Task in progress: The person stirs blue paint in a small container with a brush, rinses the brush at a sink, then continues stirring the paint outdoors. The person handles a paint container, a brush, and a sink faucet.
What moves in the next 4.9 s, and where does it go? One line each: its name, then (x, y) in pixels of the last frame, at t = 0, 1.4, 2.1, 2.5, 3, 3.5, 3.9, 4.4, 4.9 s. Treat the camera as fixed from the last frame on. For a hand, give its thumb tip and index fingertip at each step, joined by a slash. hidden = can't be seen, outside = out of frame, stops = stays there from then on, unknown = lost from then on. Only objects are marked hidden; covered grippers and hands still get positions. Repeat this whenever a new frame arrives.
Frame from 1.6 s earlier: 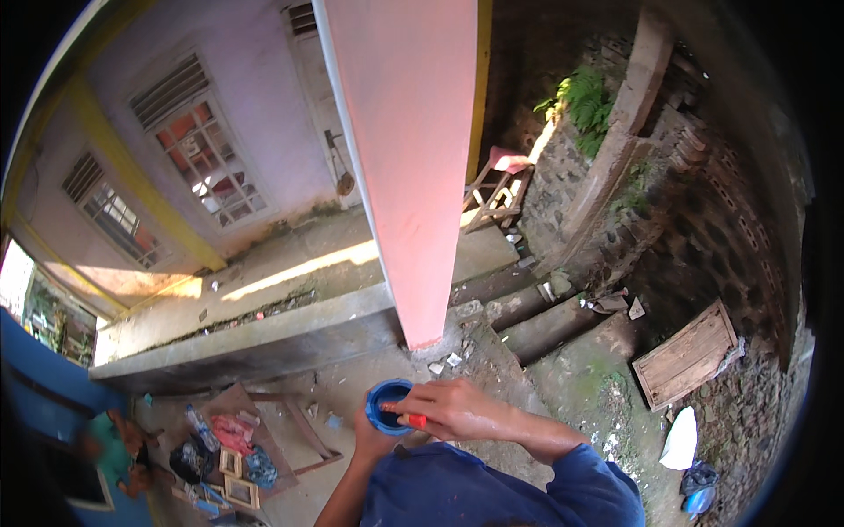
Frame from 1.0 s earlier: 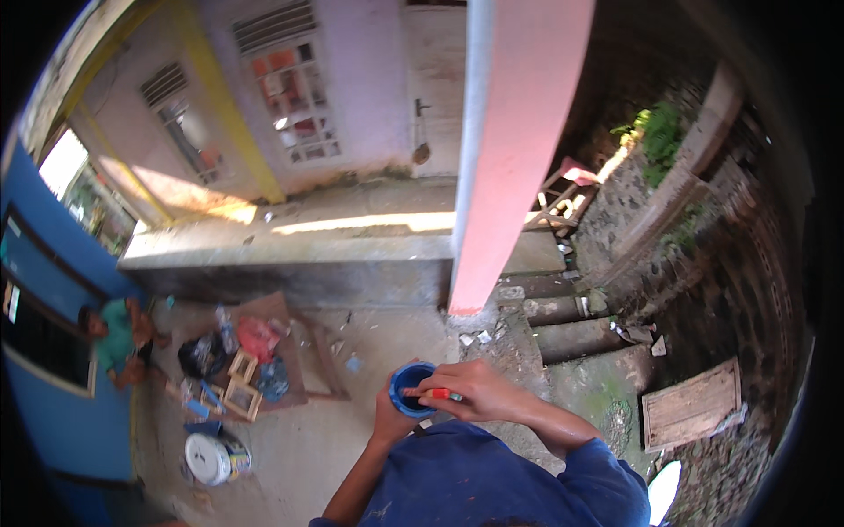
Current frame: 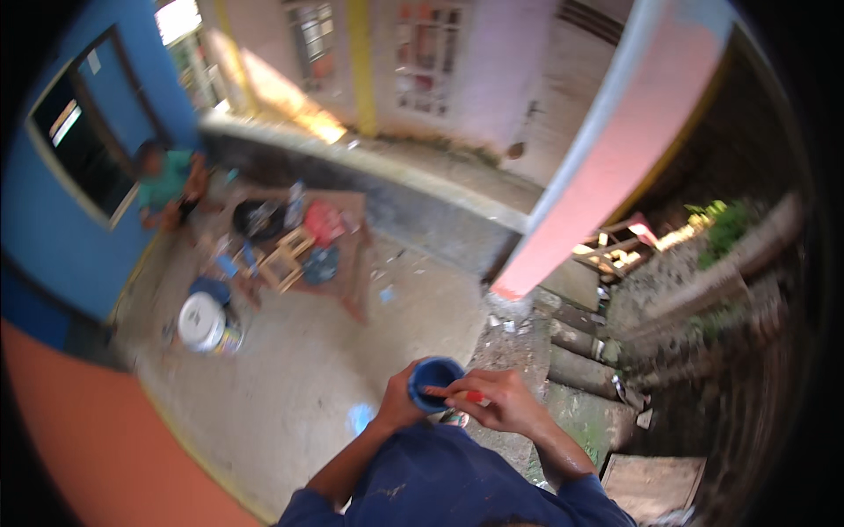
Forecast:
small blue paint container: (435, 385) (449, 383) (453, 385) (455, 384) (448, 380) (458, 378) (446, 377) (445, 365) (449, 359)
wooden paintbrush with red tip: (448, 394) (465, 393) (470, 391) (470, 402) (477, 402) (489, 393) (502, 357) (521, 350) (535, 349)
left hand: (450, 401)/(434, 361) (469, 401)/(449, 360) (472, 401)/(450, 361) (473, 404)/(454, 360) (464, 407)/(453, 355) (472, 402)/(460, 355) (474, 395)/(450, 348) (468, 381)/(441, 337) (468, 375)/(443, 332)
right hand: (452, 404)/(448, 391) (466, 402)/(463, 390) (471, 399)/(471, 386) (476, 413)/(470, 399) (503, 422)/(479, 414) (499, 400)/(497, 387) (524, 344)/(525, 339) (539, 346)/(540, 333) (560, 358)/(570, 338)

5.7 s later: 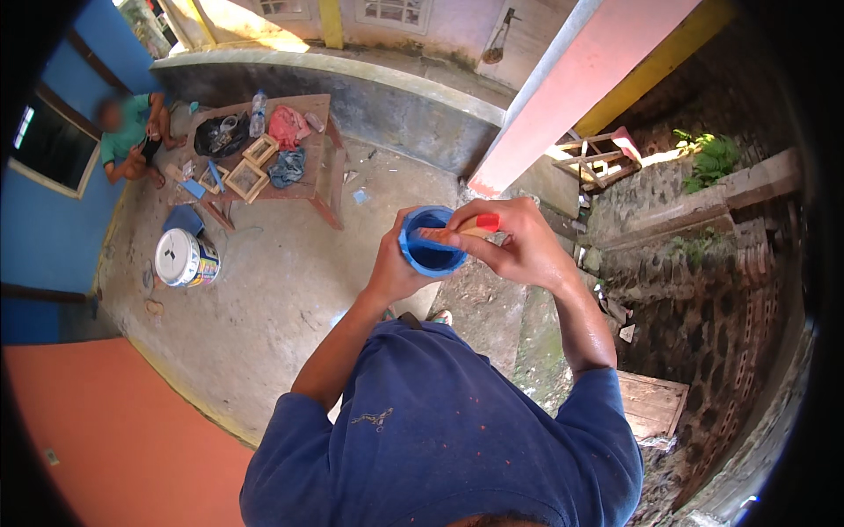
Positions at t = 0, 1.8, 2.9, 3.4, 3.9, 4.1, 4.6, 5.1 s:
small blue paint container: (433, 241) (440, 231) (436, 215) (445, 216) (447, 218) (447, 219) (429, 223) (346, 241)
wooden paintbrush with red tip: (451, 233) (455, 229) (462, 236) (478, 210) (476, 215) (476, 212) (465, 208) (340, 193)
left hand: (460, 268)/(433, 211) (462, 267)/(446, 204) (458, 247)/(440, 189) (469, 242)/(443, 190) (474, 240)/(445, 191) (471, 243)/(442, 192) (453, 251)/(422, 195) (376, 265)/(333, 203)
right hand: (454, 241)/(455, 228) (457, 240)/(459, 225) (471, 252)/(460, 234) (480, 206)/(485, 199) (482, 207)/(484, 206) (491, 198)/(489, 195) (483, 194)/(483, 188) (337, 189)/(340, 173)

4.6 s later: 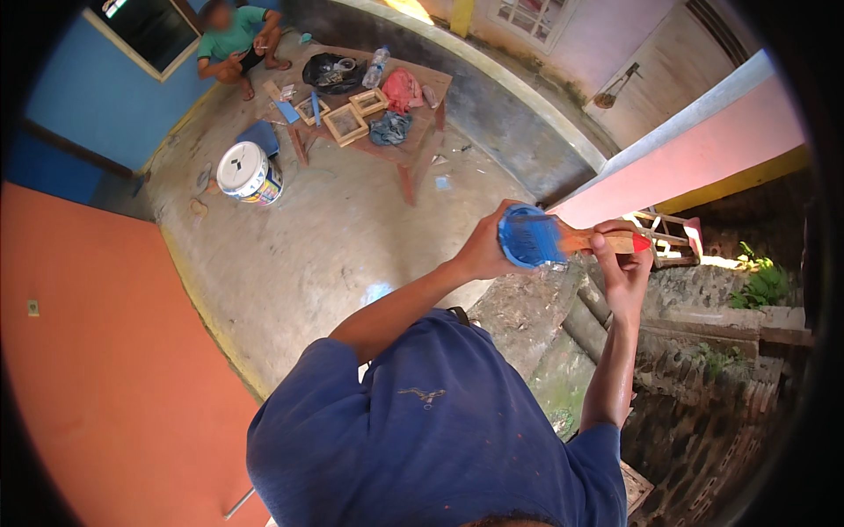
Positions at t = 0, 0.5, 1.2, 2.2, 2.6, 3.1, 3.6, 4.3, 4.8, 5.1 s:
small blue paint container: (527, 237) (448, 222) (334, 218) (227, 138) (228, 127) (277, 101) (327, 119) (374, 240) (410, 228) (423, 210)
wooden paintbrush with red tip: (575, 240) (478, 176) (290, 176) (196, 155) (204, 134) (267, 80) (335, 83) (393, 196) (434, 199) (449, 187)
blue stirring stick: (315, 107) (315, 107) (315, 107) (332, 121) (315, 95) (369, 20) (345, 100) (394, 266) (423, 261) (436, 242)
left hand: (538, 272)/(531, 209) (467, 255)/(449, 181) (359, 233)/(320, 186) (255, 136)/(200, 141) (255, 129)/(205, 124) (294, 121)/(262, 80) (341, 149)/(329, 85) (384, 275)/(386, 213) (411, 264)/(422, 200) (421, 251)/(437, 180)
right hand: (596, 234)/(595, 229) (478, 172)/(484, 158) (275, 183)/(276, 167) (323, 120)/(332, 110) (309, 95)/(316, 77) outside (314, 89)/(318, 64) (371, 268)/(377, 251) (400, 252)/(414, 243) (416, 232)/(431, 220)

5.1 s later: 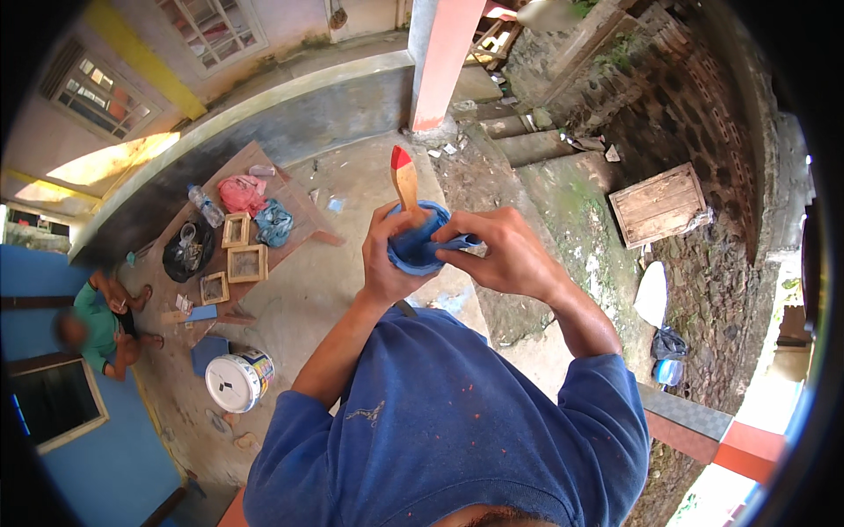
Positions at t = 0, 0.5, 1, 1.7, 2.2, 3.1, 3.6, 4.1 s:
wooden paintbrush with red tip: (410, 204) (411, 225) (410, 229) (406, 226) (409, 236) (412, 213) (410, 206) (398, 200)
blue stirring stick: (452, 242) (446, 229) (444, 231) (436, 229) (448, 229) hidden hidden (462, 242)
left hand: (447, 258)/(406, 212) (445, 251)/(408, 201) (440, 252)/(409, 204) (434, 249)/(407, 208) (437, 260)/(419, 220) (439, 272)/(425, 229) (431, 268)/(432, 223) (437, 257)/(417, 198)
right hand: (449, 255)/(448, 238) (443, 242)/(441, 227) (437, 246)/(438, 231) (430, 239)/(432, 224) (418, 245)/(422, 210) (408, 204)/(426, 187) (409, 214)/(419, 174) (453, 253)/(455, 236)

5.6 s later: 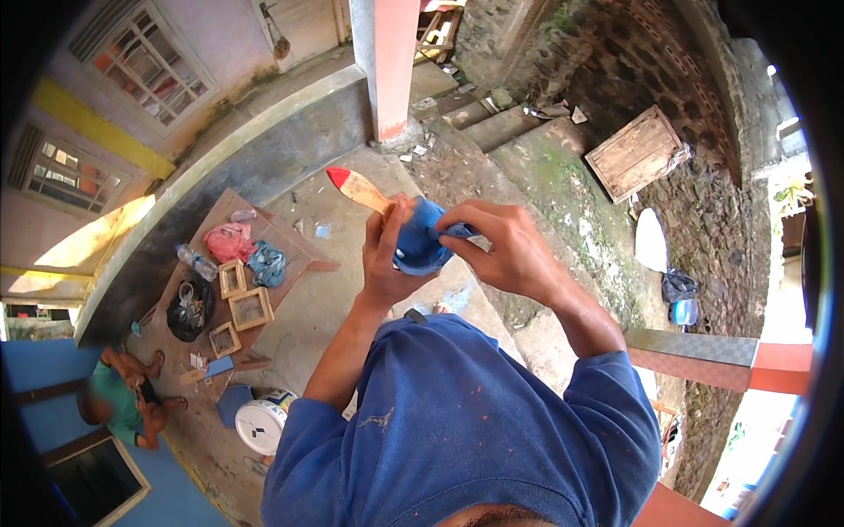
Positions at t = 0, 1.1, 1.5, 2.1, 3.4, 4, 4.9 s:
small blue paint container: (422, 241) (422, 238) (420, 242) (439, 254) (431, 236) (421, 237) (275, 292)
wooden paintbrush with red tip: (386, 207) (387, 198) (389, 203) (434, 208) (467, 215) (458, 220) (271, 224)
blue stirring stick: (456, 232) (460, 228) (459, 232) (485, 244) (468, 239) (460, 233) (298, 264)
left hand: (441, 255)/(400, 201) (442, 254)/(401, 194) (443, 259)/(398, 197) (460, 277)/(409, 200) (457, 261)/(380, 182) (451, 257)/(364, 193) (304, 283)/(222, 288)
right hand: (448, 242)/(448, 230) (452, 238)/(450, 224) (455, 244)/(452, 223) (434, 208)/(437, 190) (471, 229)/(474, 204) (469, 229)/(471, 203) (275, 191)/(275, 185)

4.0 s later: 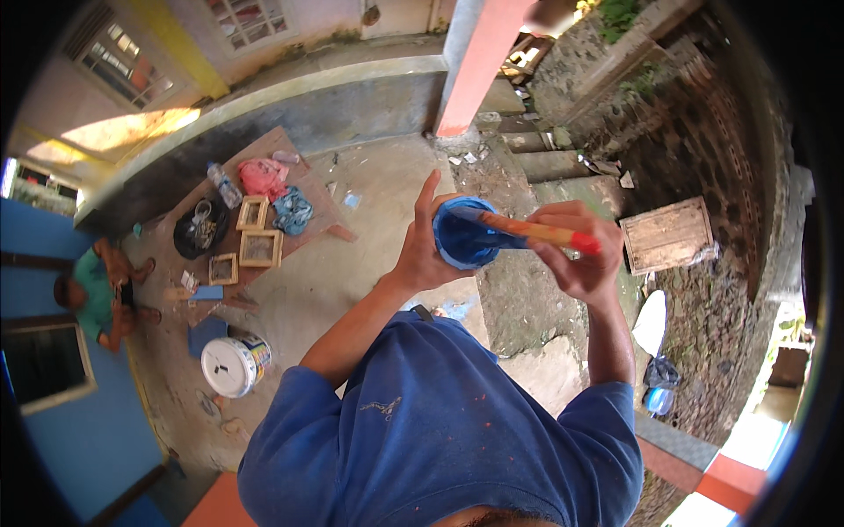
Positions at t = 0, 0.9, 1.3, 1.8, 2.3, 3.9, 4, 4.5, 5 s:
small blue paint container: (467, 233) (302, 237) (259, 233) (247, 229) (258, 216) (244, 273) (243, 278) (245, 310) (245, 278)
wooden paintbrush with red tip: (517, 228) (306, 168) (262, 177) (224, 181) (215, 175) (260, 193) (262, 200) (262, 234) (247, 230)
blue stirring stick: (504, 242) (336, 217) (288, 211) (282, 206) (285, 201) (265, 255) (264, 260) (267, 297) (268, 263)
left hand: (485, 263)/(431, 172) (333, 238)/(249, 214) (287, 234)/(215, 221) (276, 231)/(207, 214) (283, 225)/(220, 196) (270, 269)/(209, 268) (269, 273)/(208, 273) (275, 306)/(208, 317) (277, 277)/(207, 277)
right hand: (523, 240)/(536, 217) (343, 138)/(343, 134) (296, 153)/(292, 148) (254, 158)/(262, 153) (250, 177)/(243, 169) (290, 176)/(290, 172) (288, 185)/(288, 181) (275, 230)/(278, 227) (277, 223)/(276, 215)

